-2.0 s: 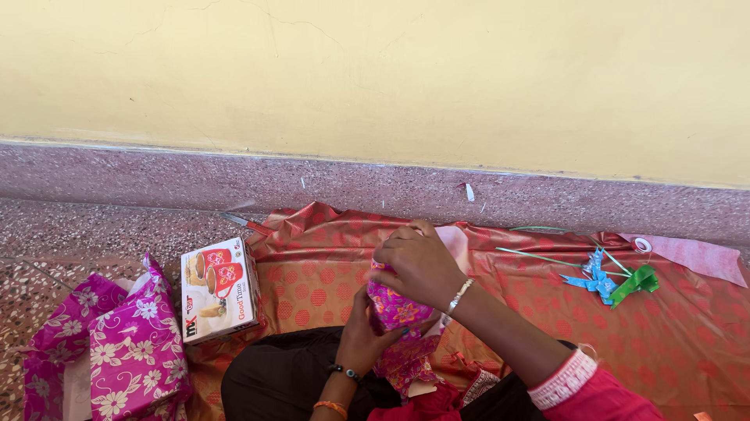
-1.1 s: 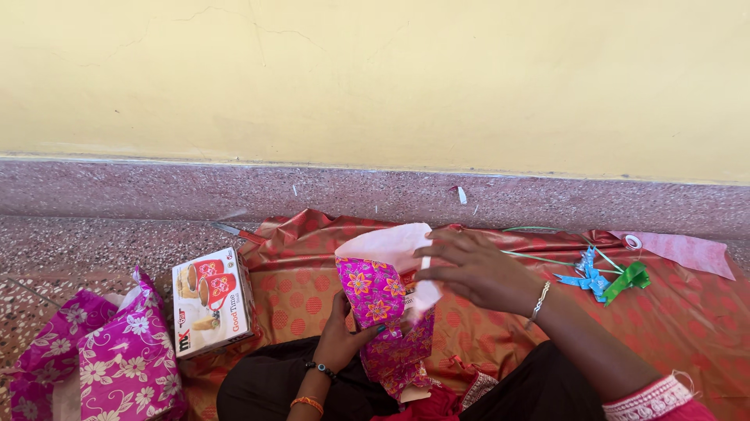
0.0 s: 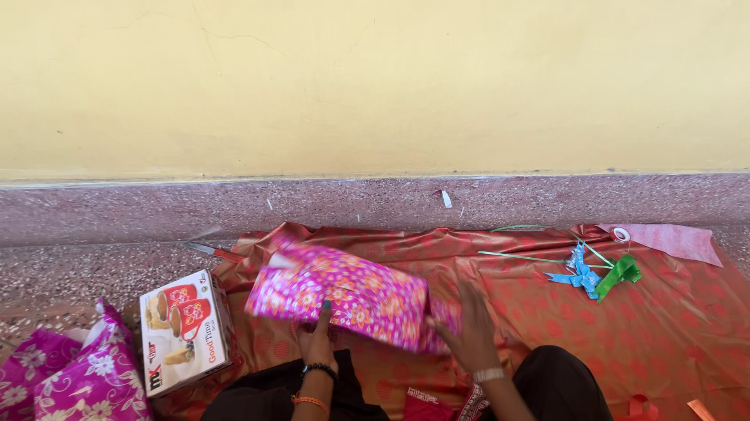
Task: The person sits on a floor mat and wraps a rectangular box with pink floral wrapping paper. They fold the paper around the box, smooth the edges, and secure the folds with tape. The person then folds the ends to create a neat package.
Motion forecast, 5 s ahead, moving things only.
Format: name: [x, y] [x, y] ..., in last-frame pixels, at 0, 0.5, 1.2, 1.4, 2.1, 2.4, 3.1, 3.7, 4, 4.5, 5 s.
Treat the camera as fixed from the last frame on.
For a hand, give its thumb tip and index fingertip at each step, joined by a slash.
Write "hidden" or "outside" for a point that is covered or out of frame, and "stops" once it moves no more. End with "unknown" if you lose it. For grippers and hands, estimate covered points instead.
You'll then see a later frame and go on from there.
box wrapped in pink and orange floral paper: [349, 297] [396, 298] [399, 298] [397, 301] [401, 305] [399, 301] [398, 300] [398, 299] [399, 301] stops
left hand: [328, 307]/[312, 307] [370, 321]/[326, 320] [332, 292]/[310, 266] [328, 282]/[326, 277] [313, 272]/[312, 260] [331, 262]/[335, 248] [328, 270]/[328, 270] [333, 272]/[338, 281] [341, 291]/[345, 287] [343, 287]/[344, 284] [340, 303]/[336, 304]
right hand: [429, 320]/[461, 278] [429, 334]/[447, 300] [406, 302]/[418, 272] [405, 302]/[417, 273] [412, 303]/[423, 274] [411, 300]/[422, 270] [411, 299]/[422, 268] [412, 298]/[423, 270] [413, 300]/[424, 270] [375, 314]/[369, 292] [377, 314]/[374, 294]

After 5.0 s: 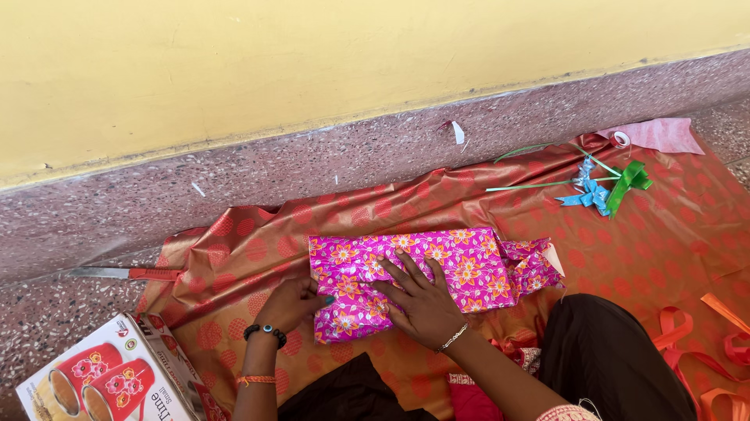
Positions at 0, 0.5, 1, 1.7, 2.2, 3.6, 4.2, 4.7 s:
box wrapped in pink and orange floral paper: [412, 282] [411, 284] [421, 283] [398, 282] [363, 297] [366, 295] [363, 290] [373, 292]
left hand: [332, 300]/[324, 299] [329, 275]/[309, 265] [316, 278]/[291, 252] [434, 273]/[409, 224] [411, 277]/[384, 238] [417, 273]/[396, 236] stops
right hand: [388, 307]/[377, 284] [387, 309]/[374, 285] [394, 314]/[386, 284] [491, 313]/[490, 280] [485, 261]/[486, 236] [478, 230]/[471, 224] [477, 222]/[477, 211] [498, 274]/[484, 255]

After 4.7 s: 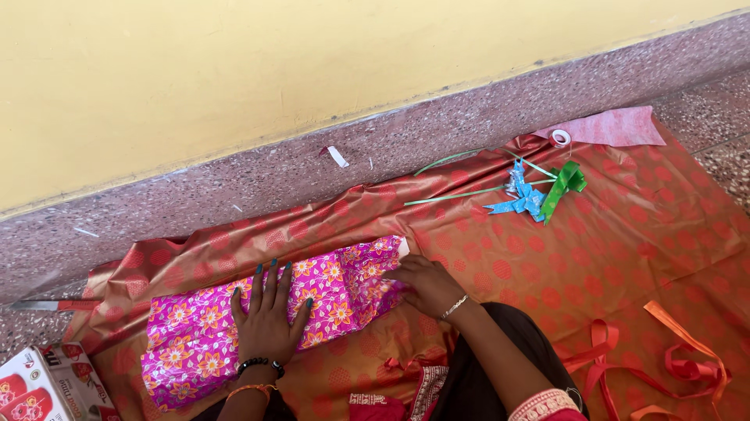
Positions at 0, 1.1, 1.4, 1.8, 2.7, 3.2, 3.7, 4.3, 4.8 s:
right hand: [403, 299]/[387, 280] [389, 304]/[378, 287] [365, 291]/[365, 278] [363, 290]/[362, 275] [363, 291]/[363, 276] [361, 290]/[360, 276] [367, 288]/[366, 279] [395, 297]/[394, 292] [394, 294]/[393, 288]

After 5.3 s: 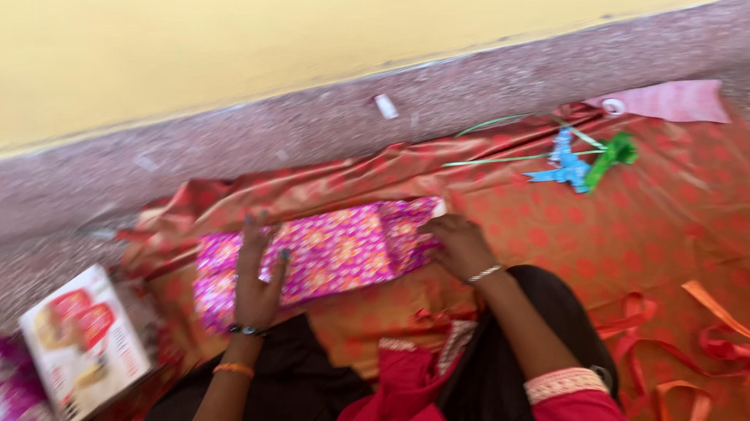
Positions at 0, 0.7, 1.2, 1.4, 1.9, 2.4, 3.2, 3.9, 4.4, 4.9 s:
box wrapped in pink and orange floral paper: [302, 260] [323, 256] [321, 257] [330, 255] [322, 257] [321, 260] stops
left hand: [282, 258]/[271, 230] [247, 319]/[241, 317] [240, 323]/[239, 322] [241, 323]/[238, 322] [243, 321]/[240, 321] [248, 314]/[236, 305] [236, 314]/[230, 310] [251, 310]/[230, 299] [242, 300]/[241, 305] [229, 297]/[215, 295]
right hand: [431, 254]/[422, 233] [288, 305]/[276, 292] [285, 305]/[268, 283] unknown

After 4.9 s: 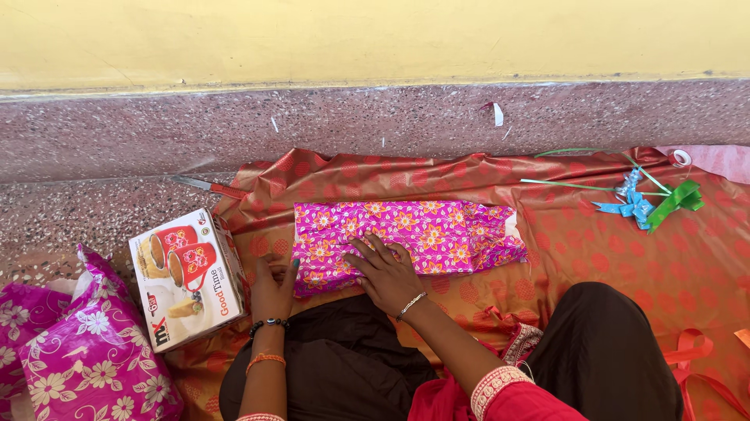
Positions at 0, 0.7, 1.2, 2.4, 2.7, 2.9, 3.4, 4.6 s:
left hand: [298, 264]/[280, 260] [297, 274]/[279, 261] [296, 271]/[286, 255] [300, 275]/[285, 261] [285, 277]/[277, 267] [291, 277]/[280, 271] [294, 272]/[283, 272] [303, 277]/[293, 261]
right hand: [360, 280]/[346, 256] [359, 281]/[346, 256] [359, 283]/[345, 257] [359, 283]/[344, 258] [359, 283]/[344, 258] [359, 284]/[344, 259] [340, 290]/[334, 263] [322, 257]/[321, 252]

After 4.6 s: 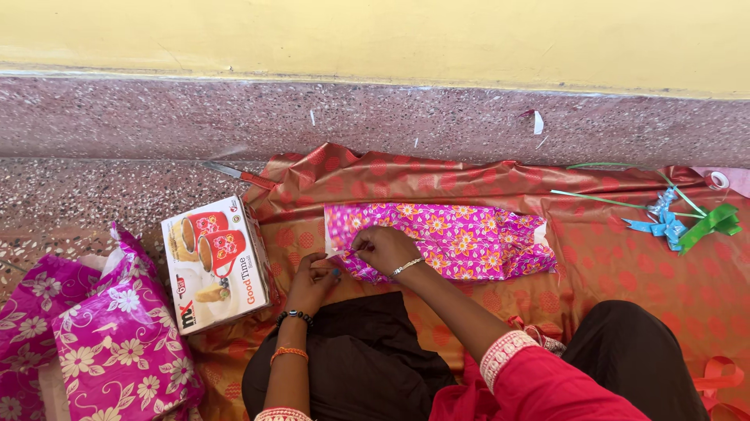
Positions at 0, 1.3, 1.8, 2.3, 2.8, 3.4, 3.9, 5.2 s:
box wrapped in pink and orange floral paper: [422, 241] [439, 239] [435, 240] [444, 243] [439, 238] [447, 242] [435, 246] [540, 281]
left hand: [334, 273]/[324, 255] [495, 292]/[483, 235] [472, 278]/[481, 240] [486, 284]/[480, 237] [516, 279]/[512, 237] [521, 280]/[514, 240] [486, 229]/[469, 204] [518, 281]/[511, 233]
right hand: [359, 255]/[357, 249] [560, 268]/[562, 243] [544, 266]/[543, 258] [544, 271]/[543, 246] [519, 266]/[516, 258] [515, 263]/[522, 238] [516, 301]/[509, 318] [575, 275]/[584, 234]

